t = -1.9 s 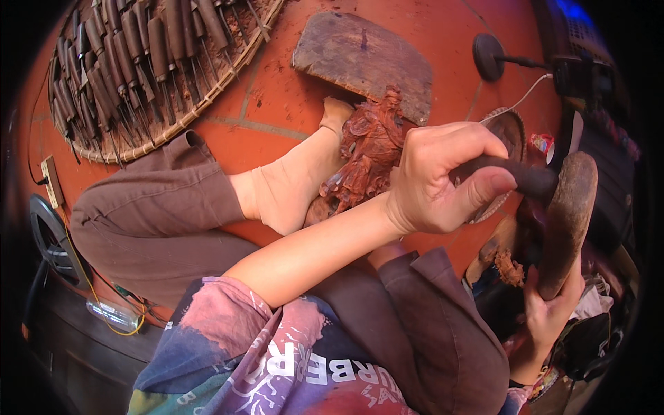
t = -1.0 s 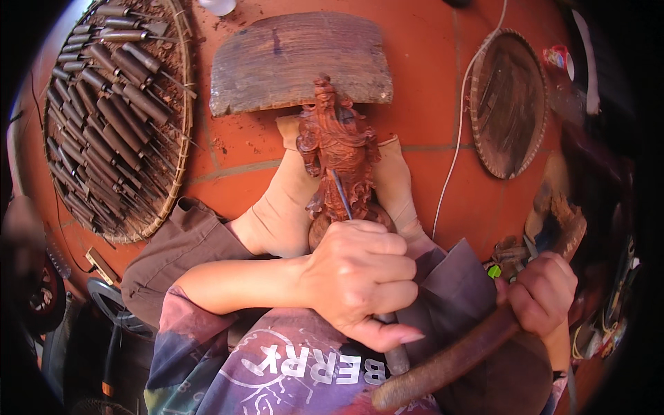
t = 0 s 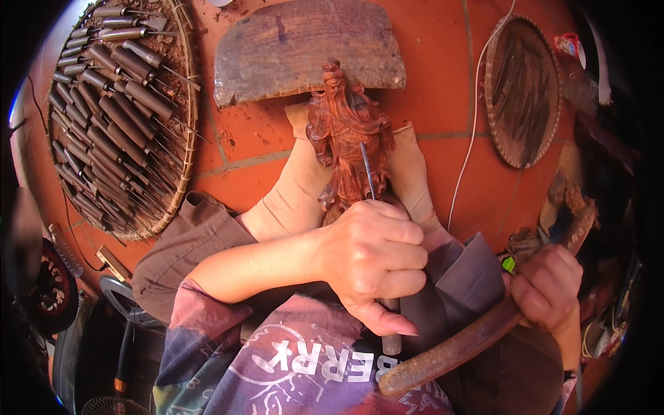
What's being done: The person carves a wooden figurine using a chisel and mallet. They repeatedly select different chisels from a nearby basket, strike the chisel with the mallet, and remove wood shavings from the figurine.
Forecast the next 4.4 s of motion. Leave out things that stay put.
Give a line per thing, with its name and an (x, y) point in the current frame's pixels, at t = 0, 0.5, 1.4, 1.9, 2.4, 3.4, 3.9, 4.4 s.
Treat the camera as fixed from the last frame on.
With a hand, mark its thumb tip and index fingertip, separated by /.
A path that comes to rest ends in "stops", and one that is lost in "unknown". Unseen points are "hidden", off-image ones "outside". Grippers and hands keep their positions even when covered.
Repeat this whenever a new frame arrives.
thin chisel with dark wooden handle: (380, 255) (387, 255) (361, 283) (333, 307) (487, 200) (490, 151) (399, 128) (174, 154)
long curved wooden mallet: (498, 322) (502, 327) (509, 365) (499, 322) (592, 234) (608, 231) (574, 169) (556, 164)
left hand: (407, 336)/(386, 274) (421, 318)/(391, 273) (379, 332)/(359, 271) (370, 405)/(349, 300) (541, 255)/(529, 216) (562, 192)/(519, 124) (432, 169)/(437, 97) (203, 192)/(162, 92)
right hand: (508, 283)/(516, 282) (513, 279)/(523, 288) (553, 288)/(559, 313) (527, 264)/(536, 264) (534, 252)/(553, 216) (545, 257)/(569, 225) (585, 272)/(614, 212) (542, 248)/(553, 190)

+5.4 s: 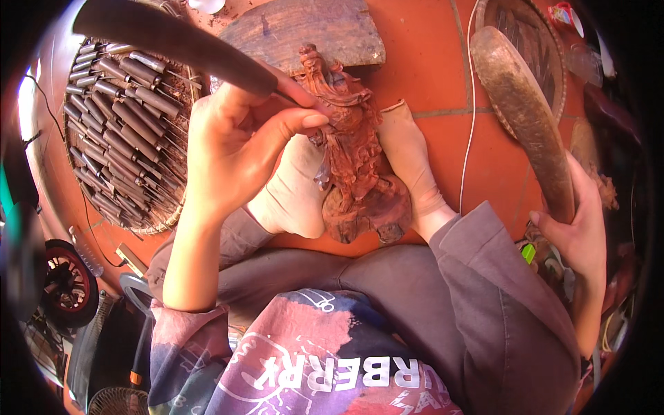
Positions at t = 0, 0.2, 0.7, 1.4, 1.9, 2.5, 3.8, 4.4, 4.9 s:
thin chisel with dark wooden handle: (244, 73) (274, 55) (299, 50) (318, 41) (330, 48) (306, 72) (493, 124) (457, 211) (386, 227)
long curved wooden mallet: (533, 130) (531, 129) (530, 125) (543, 97) (515, 57) (457, 2) hidden (629, 228) (517, 316)
left hand: (309, 112)/(303, 100) (322, 100)/(313, 88) (326, 88)/(317, 81) (342, 90)/(327, 79) (340, 91)/(338, 73) (330, 103)/(332, 89) (581, 169)/(546, 104) (516, 286)/(492, 230) (429, 294)/(390, 262)
right hand: (539, 221)/(538, 147) (538, 222)/(536, 150) (537, 216)/(537, 145) (564, 193)/(566, 111) (380, 121)/(341, 75) (409, 102)/(355, 42) (598, 198)/(613, 155) (577, 237)/(604, 191) (523, 272)/(534, 257)

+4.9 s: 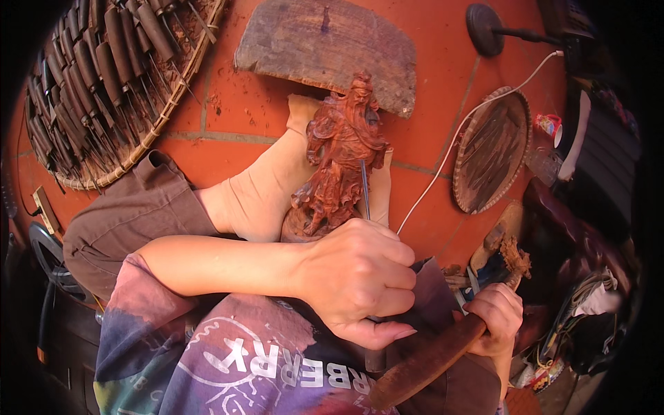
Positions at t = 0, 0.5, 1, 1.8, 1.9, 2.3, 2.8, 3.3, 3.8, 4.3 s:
thin chisel with dark wooden handle: (370, 268) (381, 267) (381, 267) (380, 265) (381, 265) (386, 265) (407, 255) (409, 257) (354, 289) (339, 269)
long curved wooden mallet: (448, 348) (448, 347) (447, 347) (445, 345) (445, 346) (444, 346) (456, 362) (468, 358) (454, 357) (449, 360)
left hand: (401, 328)/(370, 298) (410, 317)/(377, 291) (407, 321)/(385, 292) (408, 322)/(384, 293) (410, 319)/(385, 291) (411, 319)/(388, 290) (443, 309)/(407, 285) (447, 302)/(413, 280) (379, 321)/(348, 280) (370, 339)/(329, 291)

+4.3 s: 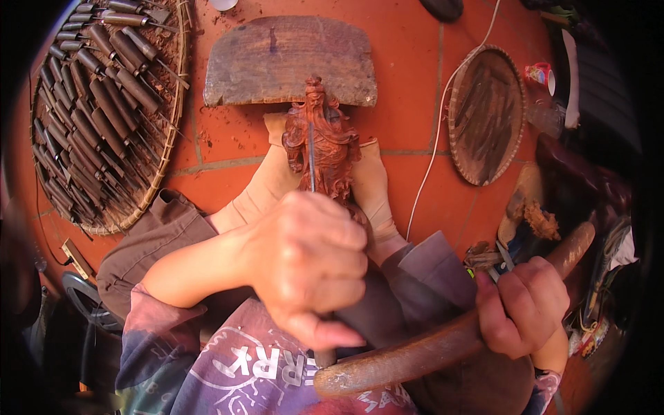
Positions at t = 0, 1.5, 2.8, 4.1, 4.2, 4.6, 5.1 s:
thin chisel with dark wooden handle: (319, 259) (331, 270) (152, 133) (261, 97) (263, 92) (296, 93) (343, 95)
long curved wooden mallet: (459, 340) (450, 314) (484, 198) (474, 190) (475, 189) (474, 188) (481, 175)
left hand: (358, 324)/(314, 281) (357, 306)/(331, 270) (146, 153)/(137, 80) (308, 139)/(306, 131) (303, 134)/(305, 131) (322, 136)/(316, 131) (322, 130)/(325, 123)
right hand: (488, 276)/(491, 296) (467, 293)/(461, 290) (475, 243)/(484, 205) (470, 243)/(473, 201) (470, 243)/(473, 202) (471, 247)/(472, 197) (491, 242)/(502, 180)

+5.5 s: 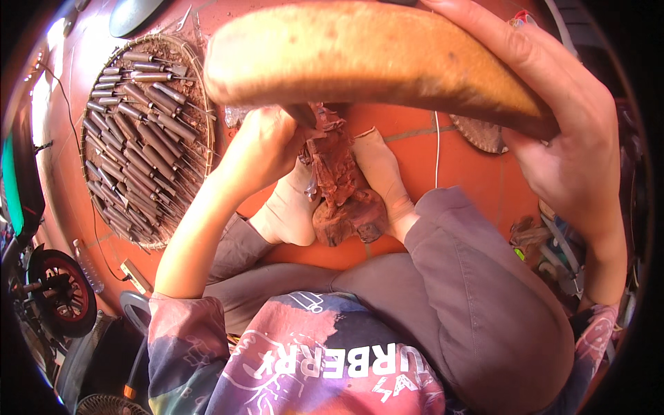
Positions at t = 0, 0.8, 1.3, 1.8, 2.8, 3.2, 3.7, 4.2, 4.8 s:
thin chisel with dark wooden handle: (301, 112) (220, 123) (371, 244) (352, 218) (347, 217) (347, 218) (343, 218) (332, 233) (364, 237)
long curved wooden mallet: (399, 60) (413, 127) (502, 273) (491, 272) (481, 272) (477, 280) (477, 280) (458, 269) (478, 245)
left hand: (310, 132)/(309, 125) (268, 144)/(264, 132) (396, 279)/(420, 243) (387, 269)/(360, 240) (380, 254)/(348, 226) (373, 254)/(344, 227) (361, 248)/(342, 228) (355, 300)/(331, 263) (388, 252)/(380, 231)
right hand: (508, 134)/(465, 21) (502, 160)/(476, 77) (483, 233)/(498, 226) (475, 240)/(489, 229) (472, 236)/(485, 226) (480, 228)/(484, 221) (490, 208)/(498, 211) (476, 217)/(474, 228) (480, 230)/(476, 218)

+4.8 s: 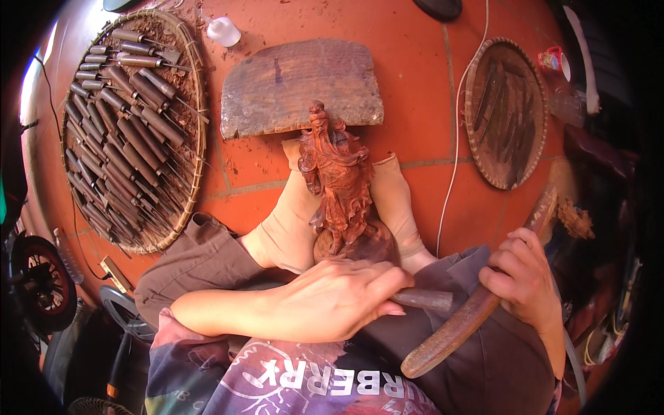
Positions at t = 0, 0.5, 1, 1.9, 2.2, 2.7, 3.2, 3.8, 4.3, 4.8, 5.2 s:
thin chisel with dark wooden handle: (376, 293) (376, 290) (392, 291) (231, 184) (214, 174) (252, 177) (261, 185) (255, 177) (263, 182) (317, 119) (333, 118)
long curved wooden mallet: (483, 301) (482, 300) (493, 318) (487, 298) (477, 289) (476, 282) (476, 282) (476, 281) (475, 279) hidden hidden
left hand: (400, 311)/(394, 287) (404, 312)/(408, 285) (416, 322)/(431, 296) (284, 197)/(250, 174) (267, 196)/(229, 172) (308, 175)/(300, 165) (317, 176)/(309, 169) (316, 173)/(308, 166) (322, 173)/(317, 167) (336, 157)/(330, 149) (336, 151)/(333, 142)
right hand: (488, 285)/(487, 275) (486, 285)/(486, 276) (487, 286)/(493, 284) (477, 270)/(490, 260) (476, 265)/(486, 256) (477, 264)/(485, 256) (477, 265)/(483, 255) (477, 266)/(483, 253) (479, 264)/(486, 250) (499, 232)/(502, 212) (408, 229)/(370, 223)

